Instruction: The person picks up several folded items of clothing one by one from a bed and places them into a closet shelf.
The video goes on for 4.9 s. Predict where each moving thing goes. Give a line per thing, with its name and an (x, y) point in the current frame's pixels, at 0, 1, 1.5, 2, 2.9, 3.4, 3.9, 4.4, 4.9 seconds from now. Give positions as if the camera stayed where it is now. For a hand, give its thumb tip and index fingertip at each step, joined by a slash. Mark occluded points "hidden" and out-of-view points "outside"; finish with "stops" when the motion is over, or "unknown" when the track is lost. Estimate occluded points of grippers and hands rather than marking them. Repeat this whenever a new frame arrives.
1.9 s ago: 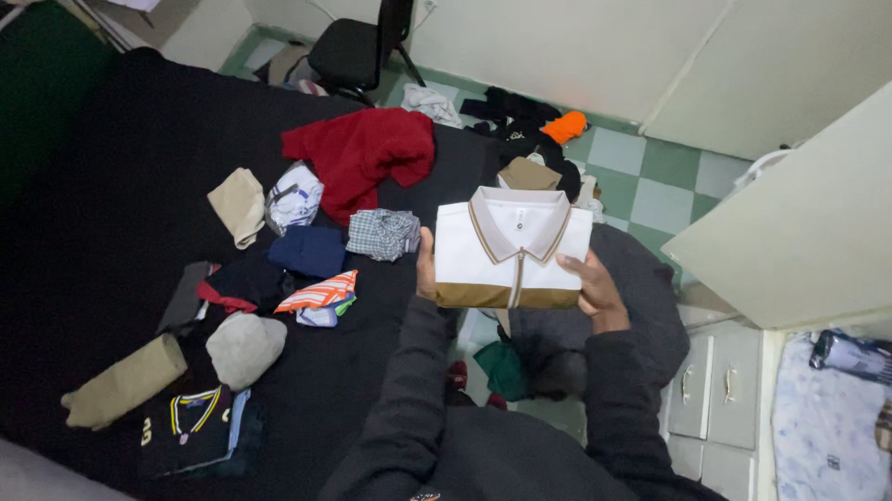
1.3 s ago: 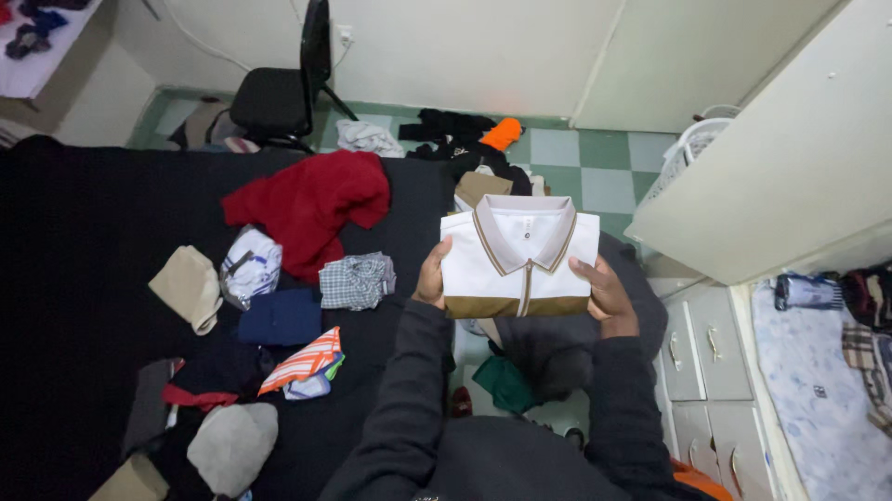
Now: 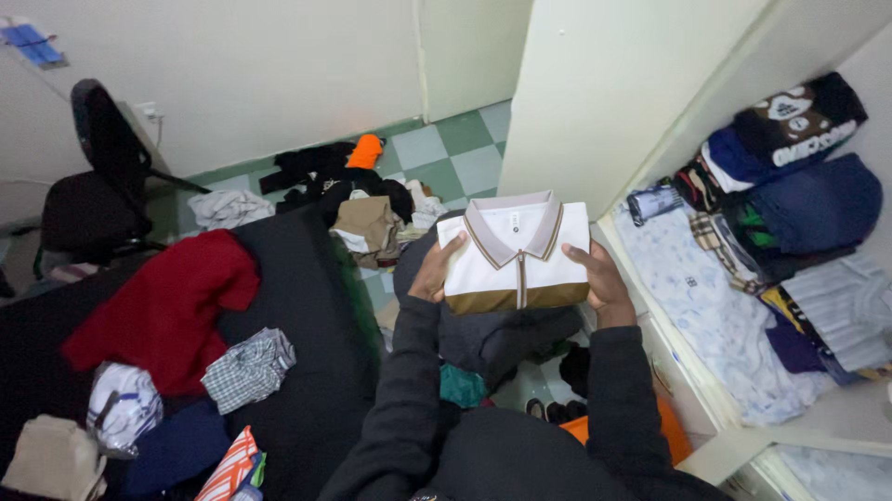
folded white and brown polo shirt: (514, 256) (643, 211) (694, 197) (708, 205) (849, 238) outside outside hidden hidden
left hand: (464, 239)/(471, 229) (592, 208)/(592, 211) (646, 185)/(650, 198) (658, 190)/(658, 205) (795, 234)/(794, 233) (847, 262)/(846, 264) (721, 191)/(731, 194) (488, 201)/(499, 198) (341, 316)/(347, 302)
right hand: (565, 247)/(559, 233) (686, 246)/(681, 241) (737, 249)/(738, 243) (743, 255)/(743, 252) (866, 290)/(869, 295) outside (729, 199)/(717, 198) (496, 197)/(485, 202) (349, 311)/(347, 326)

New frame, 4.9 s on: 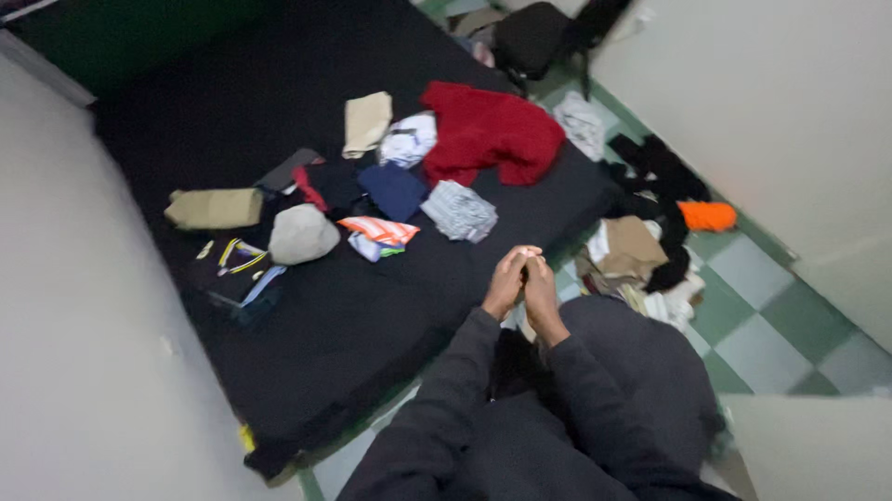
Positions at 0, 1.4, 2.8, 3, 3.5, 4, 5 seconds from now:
black football jersey with yellow and white collar: (227, 267) (227, 267) (218, 258) (221, 260) (220, 248) (243, 228) (319, 189)
left hand: (525, 253)/(539, 254) (285, 226)/(298, 217) (223, 276)/(219, 287) (227, 271)/(216, 282) (243, 268)/(230, 254) (216, 256)/(238, 241) (223, 210)/(265, 181)
right hand: (531, 259)/(517, 262) (304, 229)/(300, 240) (244, 271)/(246, 281) (264, 278)/(266, 287) (253, 249)/(250, 260) (274, 229)/(272, 232) (371, 190)/(363, 188)

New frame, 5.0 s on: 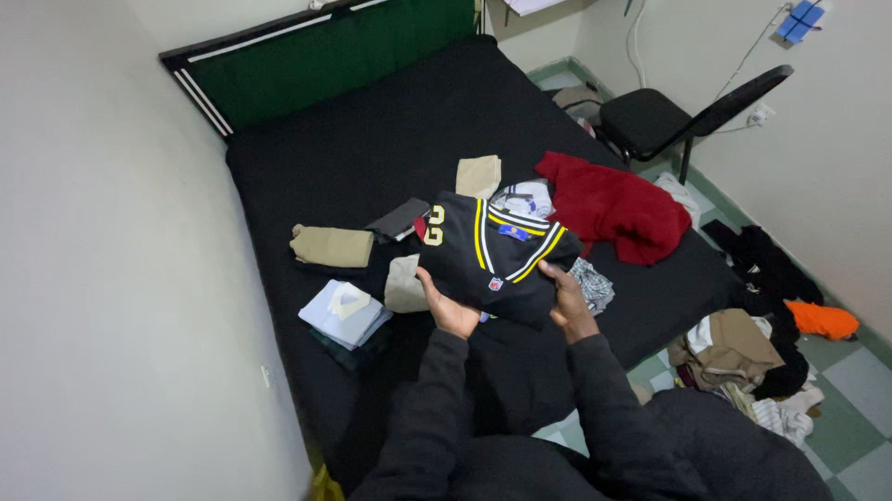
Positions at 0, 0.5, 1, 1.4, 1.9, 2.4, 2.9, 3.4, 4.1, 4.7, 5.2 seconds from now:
black football jersey with yellow and white collar: (495, 259) (479, 254) (448, 273) (459, 279) (471, 294) (500, 279) (512, 283) (501, 286) (489, 287) (501, 286) (506, 294)
right hand: (543, 266)/(529, 262) (512, 281)/(505, 259) (480, 347)/(453, 300) (443, 307)/(465, 256) (496, 273)/(491, 254) (577, 274)/(561, 274) (591, 282)/(587, 275) (562, 285)/(564, 265) (497, 283)/(500, 254) (516, 272)/(503, 271) (532, 289)/(533, 285)

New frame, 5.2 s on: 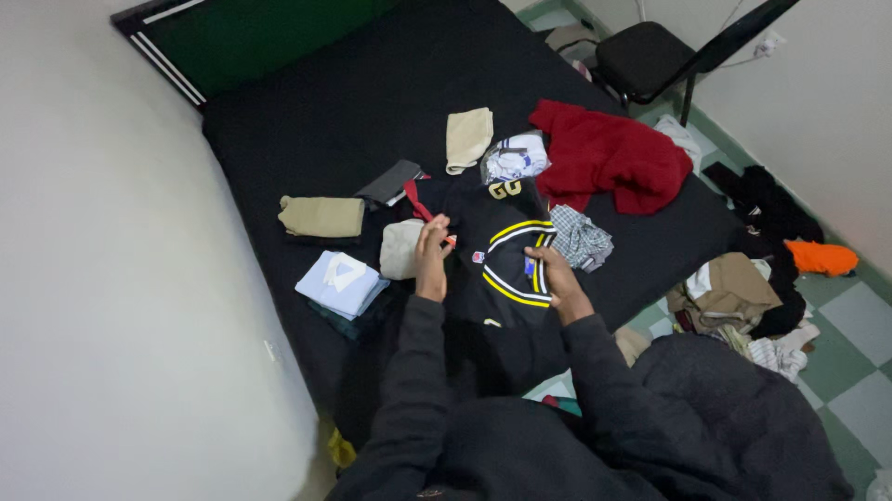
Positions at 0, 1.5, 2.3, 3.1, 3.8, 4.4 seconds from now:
black football jersey with yellow and white collar: (502, 256) (508, 272) (569, 269) (624, 334) (725, 374) (866, 429)
left hand: (439, 229)/(445, 218) (475, 264)/(471, 251) (498, 268)/(522, 249) (568, 294)/(568, 290) (693, 313)/(697, 312) (831, 377)/(830, 361)
right hand: (528, 249)/(530, 245) (571, 258)/(549, 259) (605, 297)/(602, 284) (702, 342)/(678, 335) (831, 393)/(800, 380) outside

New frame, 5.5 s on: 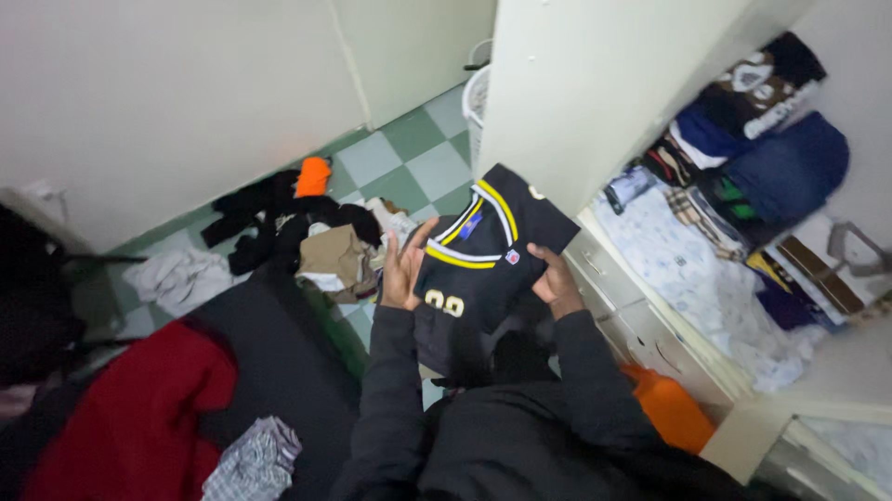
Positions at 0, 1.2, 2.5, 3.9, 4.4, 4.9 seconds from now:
black football jersey with yellow and white collar: (491, 253) (603, 236) (858, 239) (837, 250) stops
left hand: (395, 231)/(437, 222) (589, 211)/(592, 200) (835, 224)/(833, 213) (724, 141)/(717, 129) (659, 157)/(662, 154) (542, 186)/(557, 186)
right hand: (532, 247)/(526, 237) (655, 225)/(633, 219) (846, 246)/(865, 246) (724, 93)/(746, 76) (657, 177)/(658, 168) (554, 187)/(542, 193)

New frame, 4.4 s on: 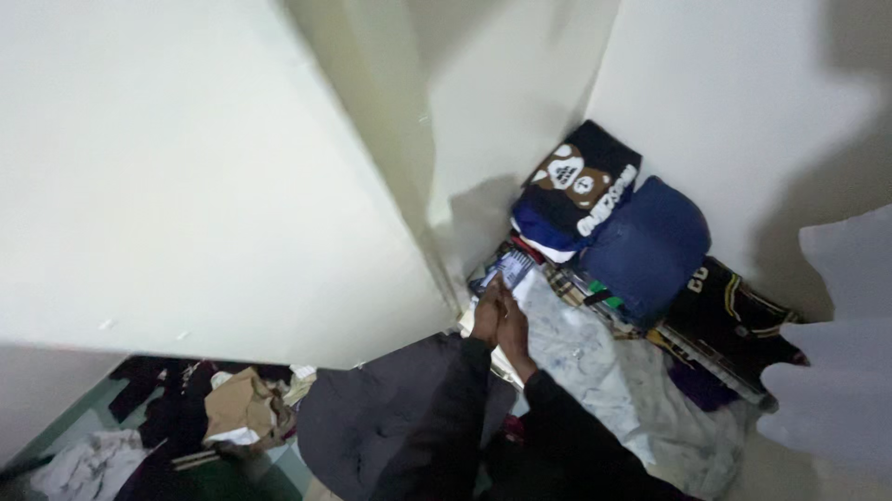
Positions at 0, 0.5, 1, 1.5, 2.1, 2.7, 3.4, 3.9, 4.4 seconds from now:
left hand: (493, 282)/(503, 270) (345, 383)/(367, 372) outside outside outside outside outside outside outside
right hand: (500, 303)/(501, 288) (355, 384)/(354, 383) outside outside outside outside outside outside outside

